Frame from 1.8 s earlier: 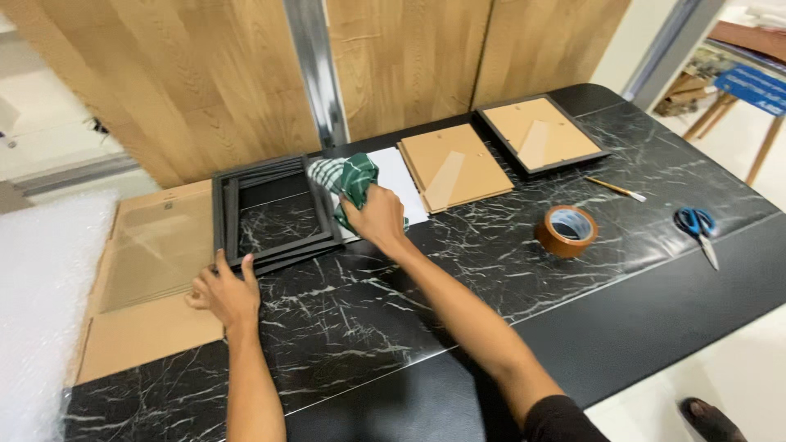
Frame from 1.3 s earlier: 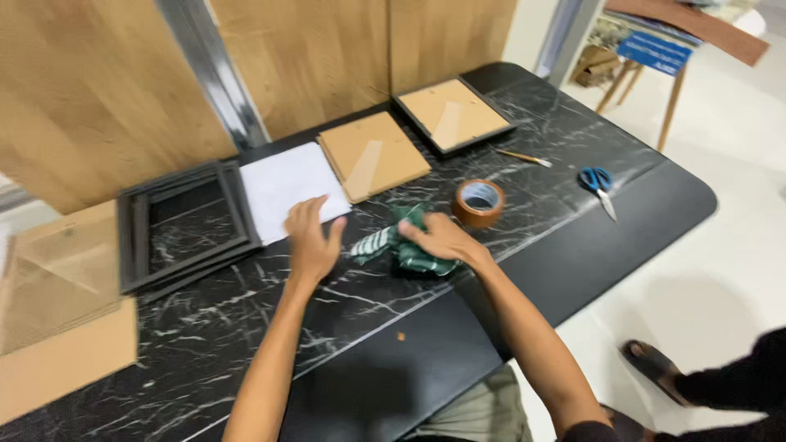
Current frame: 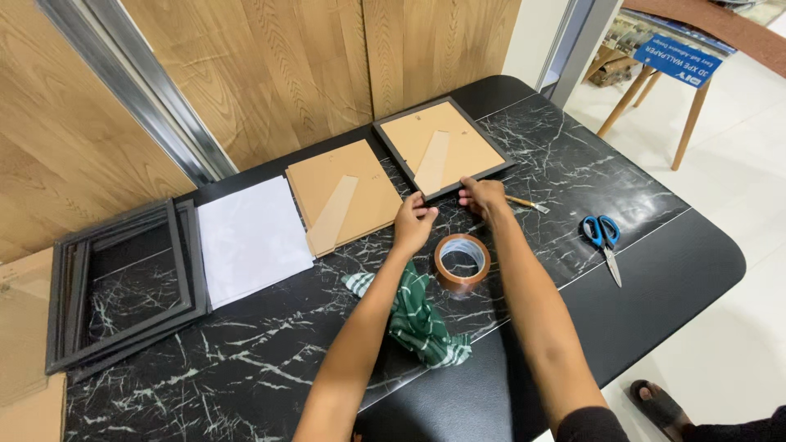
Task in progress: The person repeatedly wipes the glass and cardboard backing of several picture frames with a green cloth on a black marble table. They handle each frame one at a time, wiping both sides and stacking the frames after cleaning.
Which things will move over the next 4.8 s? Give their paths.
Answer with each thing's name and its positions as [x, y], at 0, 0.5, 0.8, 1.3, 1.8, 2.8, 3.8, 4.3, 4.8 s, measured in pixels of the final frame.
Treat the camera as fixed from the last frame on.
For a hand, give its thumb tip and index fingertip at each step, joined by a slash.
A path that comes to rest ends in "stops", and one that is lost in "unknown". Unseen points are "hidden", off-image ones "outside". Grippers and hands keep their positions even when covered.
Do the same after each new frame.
dark gray picture frame: [441, 147] [442, 159] [437, 157] [367, 190] [263, 365] [253, 429] [260, 418] [258, 418] [244, 441]
brown cardboard backing with stand: [441, 147] [441, 159] [437, 157] [369, 187] [269, 353] [266, 403] [274, 394] [274, 390] [263, 405]
left hand: [438, 212]/[421, 194] [432, 209]/[418, 207] [427, 204]/[412, 202] [311, 231]/[310, 225] [186, 428]/[190, 409] outside outside outside outside
right hand: [463, 178]/[465, 189] [465, 189]/[468, 199] [463, 185]/[463, 193] [408, 254]/[409, 253] [351, 404]/[353, 392] outside [304, 411]/[312, 388] [306, 413]/[314, 388] outside

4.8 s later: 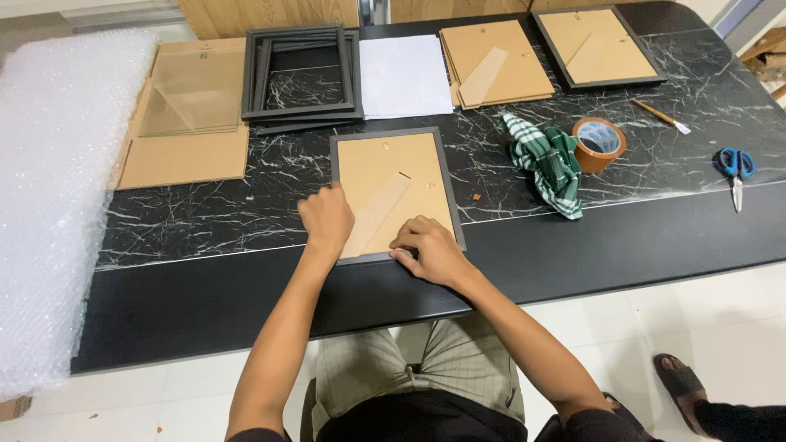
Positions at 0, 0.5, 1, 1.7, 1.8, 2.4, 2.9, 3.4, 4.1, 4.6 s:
green checked cloth: [547, 162] [547, 162] [547, 162] [547, 162] [547, 162] [547, 162] [537, 152] [547, 144] [454, 148] [508, 160]
brown cardboard backing with stand: [394, 194] [397, 196] [398, 191] [393, 183] [392, 179] [453, 151] [449, 145] [415, 106] [357, 92] [414, 104]
left hand: [338, 204]/[333, 196] [340, 202]/[339, 199] [388, 188]/[371, 177] [403, 197]/[378, 185] [402, 195]/[379, 183] [441, 232]/[436, 171] [407, 189]/[429, 168] [378, 191]/[398, 157] [375, 178]/[370, 164] [383, 179]/[399, 155]
right hand: [394, 254]/[392, 248] [395, 254]/[394, 250] [402, 238]/[400, 231] [440, 206]/[452, 195] [442, 204]/[452, 196] [506, 181]/[503, 173] [530, 174]/[543, 148] [557, 156]/[567, 139] [462, 167]/[462, 158] [460, 182]/[464, 168]

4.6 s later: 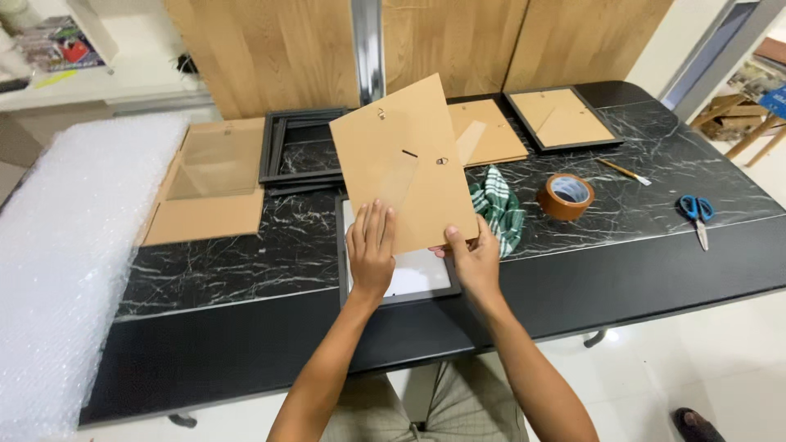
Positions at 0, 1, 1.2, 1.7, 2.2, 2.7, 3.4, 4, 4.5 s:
brown cardboard backing with stand: [404, 166] [478, 133] [473, 132] stops
white paper sheet: [405, 264] [405, 264] [405, 264] [390, 251] [390, 244] [397, 220] [407, 159] [393, 148] [392, 144]
clear glass pane: hidden hidden hidden hidden hidden [393, 290] [393, 290] [393, 290] [389, 267]
left hand: [380, 228]/[393, 207] [453, 179]/[450, 162] [448, 180]/[447, 167] [387, 202]/[390, 192] [367, 236]/[353, 202] [363, 222]/[324, 185] [373, 181]/[358, 162] [372, 167]/[367, 163] [345, 210]/[335, 204]
right hand: [447, 229]/[450, 217] [520, 148]/[527, 144] [511, 146]/[524, 146] [440, 213]/[441, 204] [417, 248]/[426, 223] [430, 232]/[435, 233] [451, 161]/[449, 159] [417, 156]/[422, 150] [419, 209]/[425, 194]

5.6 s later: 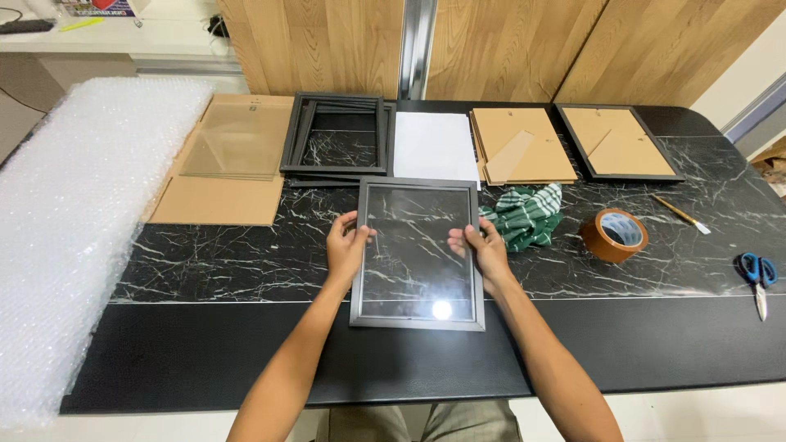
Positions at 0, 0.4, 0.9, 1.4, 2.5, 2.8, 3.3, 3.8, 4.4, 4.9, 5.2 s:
green checked cloth: [524, 216] [524, 216] [524, 216] [542, 213] [412, 205] [463, 231] [463, 218] [437, 238] [480, 232] [428, 219] [392, 217]
clear glass pane: [418, 253] [416, 252] [413, 245] [437, 233] [440, 224] [423, 211] [377, 184] [377, 187] [411, 184] [420, 190] [382, 180]
left hand: [366, 228]/[358, 213] [370, 222]/[370, 208] [375, 219]/[375, 211] [416, 241]/[416, 215] [400, 231]/[413, 227] [374, 217]/[389, 207] [360, 229]/[368, 212] [373, 234]/[367, 222] [405, 253]/[439, 216] [434, 256]/[429, 217] [401, 234]/[391, 203]
right hand: [468, 228]/[475, 221] [474, 224]/[472, 218] [469, 224]/[466, 223] [520, 205]/[505, 219] [425, 223]/[431, 201] [480, 218]/[487, 213] [480, 223]/[467, 234] [441, 243]/[444, 225] [498, 234]/[497, 222] [435, 241]/[433, 199] [417, 242]/[406, 212]

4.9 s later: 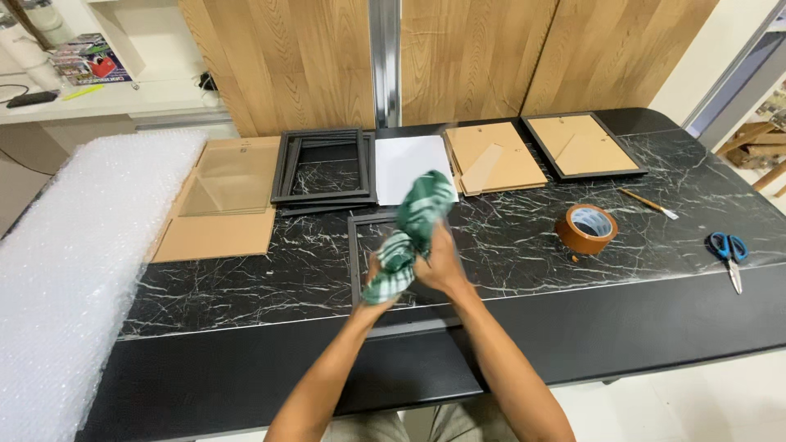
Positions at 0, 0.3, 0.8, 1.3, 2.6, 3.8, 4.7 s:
green checked cloth: [411, 233] [376, 234] [431, 235] [469, 231] [507, 246] stops
clear glass pane: [405, 209] [367, 202] [363, 207] [392, 221] [293, 238] [213, 184] [222, 179]
left hand: [418, 265]/[409, 229] [384, 247]/[372, 220] [378, 245]/[365, 219] [377, 239]/[389, 229] [212, 233]/[244, 230] [169, 224]/[171, 217] [208, 219]/[196, 212]
right hand: [418, 251]/[410, 212] [399, 253]/[385, 226] [438, 237]/[439, 221] [469, 230]/[471, 227] [333, 224]/[328, 214] [219, 222]/[232, 190] [243, 212]/[246, 217]

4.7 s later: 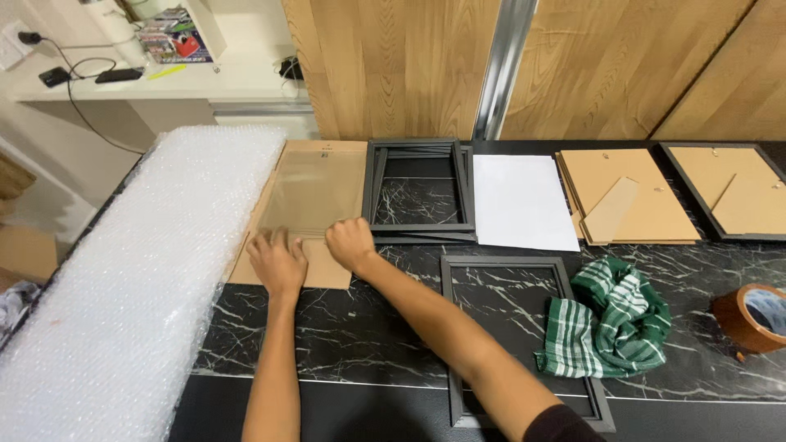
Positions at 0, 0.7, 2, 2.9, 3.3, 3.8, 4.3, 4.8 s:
dark gray picture frame: [521, 338] [521, 338] [537, 344] [524, 255] [448, 187] [428, 185] stops
left hand: [295, 240]/[283, 230] [312, 245]/[301, 230] [487, 340]/[472, 307] [459, 281]/[444, 254] [378, 218]/[385, 209] [395, 201]/[380, 192] [380, 210]/[371, 189] [387, 213]/[372, 193]
right hand: [333, 237]/[336, 243] [494, 327]/[494, 307] [631, 342]/[642, 332] [589, 283]/[606, 254] [504, 200]/[518, 184] [467, 187]/[480, 173] [469, 203]/[482, 190] [476, 206]/[490, 190]

